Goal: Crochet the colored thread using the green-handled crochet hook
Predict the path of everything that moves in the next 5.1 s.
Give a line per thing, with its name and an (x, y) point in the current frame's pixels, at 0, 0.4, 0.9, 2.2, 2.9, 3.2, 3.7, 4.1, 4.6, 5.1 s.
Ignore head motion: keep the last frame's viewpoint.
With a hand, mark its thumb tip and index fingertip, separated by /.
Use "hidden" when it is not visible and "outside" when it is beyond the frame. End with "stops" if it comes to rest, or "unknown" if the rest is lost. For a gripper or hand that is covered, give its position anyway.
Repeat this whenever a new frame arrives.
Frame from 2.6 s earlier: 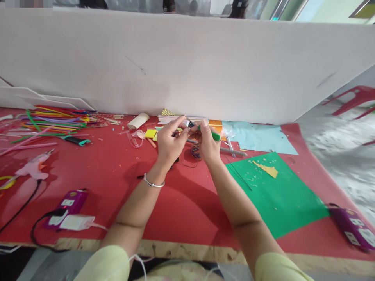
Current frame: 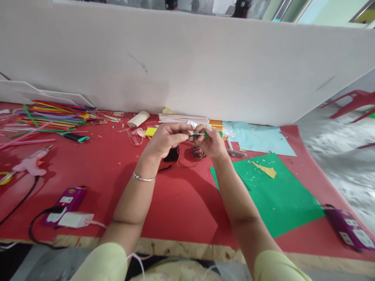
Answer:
green-handled crochet hook: (210, 133) (209, 135) (210, 135) (209, 135) (207, 138) (206, 138) (207, 139) (207, 138) (203, 141) (198, 144)
multicolored thread with crochet chain: (192, 133) (191, 135) (191, 135) (188, 134) (185, 132) stops
left hand: (189, 138)/(195, 129) (188, 138)/(193, 131) (187, 137)/(192, 131) (187, 136)/(191, 130) (184, 134)/(189, 127) (183, 133)/(188, 125) (182, 133)/(188, 125) (183, 133)/(188, 125) (181, 132)/(187, 124) (180, 131)/(186, 123)
right hand: (206, 124)/(197, 133) (205, 127)/(200, 140) (205, 128)/(200, 141) (202, 129)/(198, 140) (199, 130)/(193, 142) (198, 132)/(191, 140) (200, 132)/(192, 142) (199, 132)/(192, 142) (194, 135)/(189, 141) (190, 138)/(185, 140)

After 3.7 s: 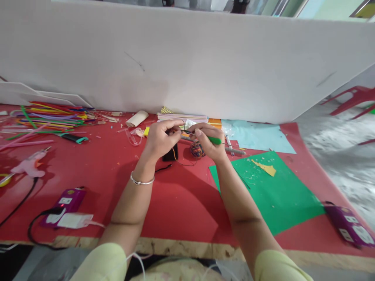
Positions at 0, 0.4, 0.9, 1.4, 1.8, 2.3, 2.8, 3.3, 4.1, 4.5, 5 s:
green-handled crochet hook: (205, 137) (205, 137) (201, 140) (196, 142) (196, 142) (201, 139) (204, 136) (204, 137) (205, 138) (202, 139) (199, 142)
right hand: (197, 130)/(190, 141) (197, 130)/(190, 141) (192, 134)/(187, 140) (188, 137)/(183, 139) (188, 138)/(183, 138) (193, 132)/(186, 138) (198, 128)/(189, 137) (196, 131)/(188, 140) (196, 131)/(189, 140) (193, 133)/(187, 140) (190, 136)/(184, 138)

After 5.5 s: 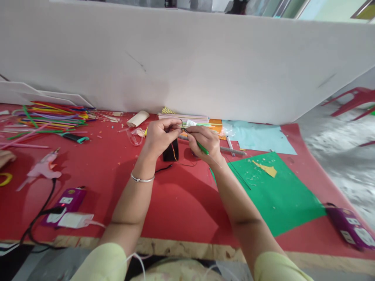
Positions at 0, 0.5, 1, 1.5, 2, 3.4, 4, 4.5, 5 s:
left hand: (183, 130)/(183, 123) (183, 130)/(183, 123) (181, 129)/(182, 122) (178, 130)/(180, 124) stops

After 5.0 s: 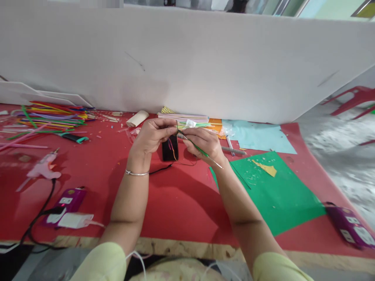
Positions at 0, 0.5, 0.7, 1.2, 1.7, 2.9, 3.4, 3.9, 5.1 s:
green-handled crochet hook: (195, 146) (200, 141) (199, 139) (202, 137) (204, 134) (205, 136) (200, 139) (202, 138) (194, 141)
right hand: (185, 142)/(181, 139) (189, 137)/(182, 137) (188, 136)/(182, 136) (193, 132)/(185, 135) (197, 129)/(188, 134) (194, 132)/(188, 138) (190, 135)/(185, 137) (191, 133)/(186, 137) (187, 136)/(182, 136)

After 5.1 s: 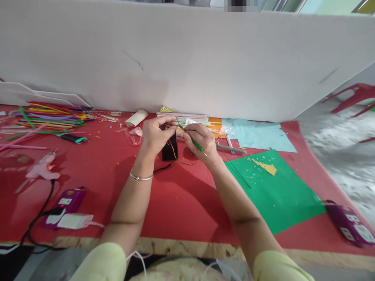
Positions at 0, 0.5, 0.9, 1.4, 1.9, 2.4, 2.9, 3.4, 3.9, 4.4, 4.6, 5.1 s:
green-handled crochet hook: (193, 140) (192, 140) (194, 140) (195, 139) (197, 138) (191, 142) (202, 135) (201, 135) (204, 133) stops
multicolored thread with crochet chain: (177, 125) (180, 126) (180, 124) (179, 124) (179, 124) (180, 125) (179, 124) (179, 124) (183, 124) stops
left hand: (176, 126)/(177, 118) (179, 128)/(180, 117) (180, 126)/(180, 117) (178, 125)/(179, 117) (177, 125)/(179, 117) (177, 125)/(178, 117) (179, 124)/(179, 118) (181, 125)/(179, 117) (185, 126)/(182, 120) (188, 127)/(186, 123) (187, 127)/(186, 124) (185, 125)/(183, 124)
right hand: (185, 136)/(181, 136) (185, 137)/(181, 133) (186, 138)/(182, 132) (187, 136)/(182, 134) (188, 133)/(183, 134) (184, 136)/(181, 135) (192, 130)/(183, 134) (192, 129)/(184, 131) (197, 126)/(187, 129) (201, 122)/(191, 129) (200, 122)/(190, 128) (200, 123)/(190, 125)

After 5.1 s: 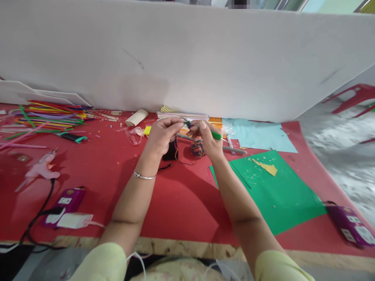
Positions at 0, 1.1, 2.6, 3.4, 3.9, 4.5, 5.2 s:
green-handled crochet hook: (207, 132) (203, 135) (195, 141) (194, 141) (195, 141) (196, 141) (193, 144)
left hand: (186, 125)/(184, 123) (182, 123)/(182, 122) (181, 125)/(178, 123) (180, 125)/(176, 127) (181, 124)/(178, 126) (182, 122)/(180, 123) (183, 125)/(178, 126)
right hand: (201, 122)/(191, 125) (193, 130)/(186, 133) (187, 136)/(183, 132) (186, 137)/(182, 133) (187, 136)/(183, 132) (188, 136)/(183, 123) (185, 138)/(181, 126)

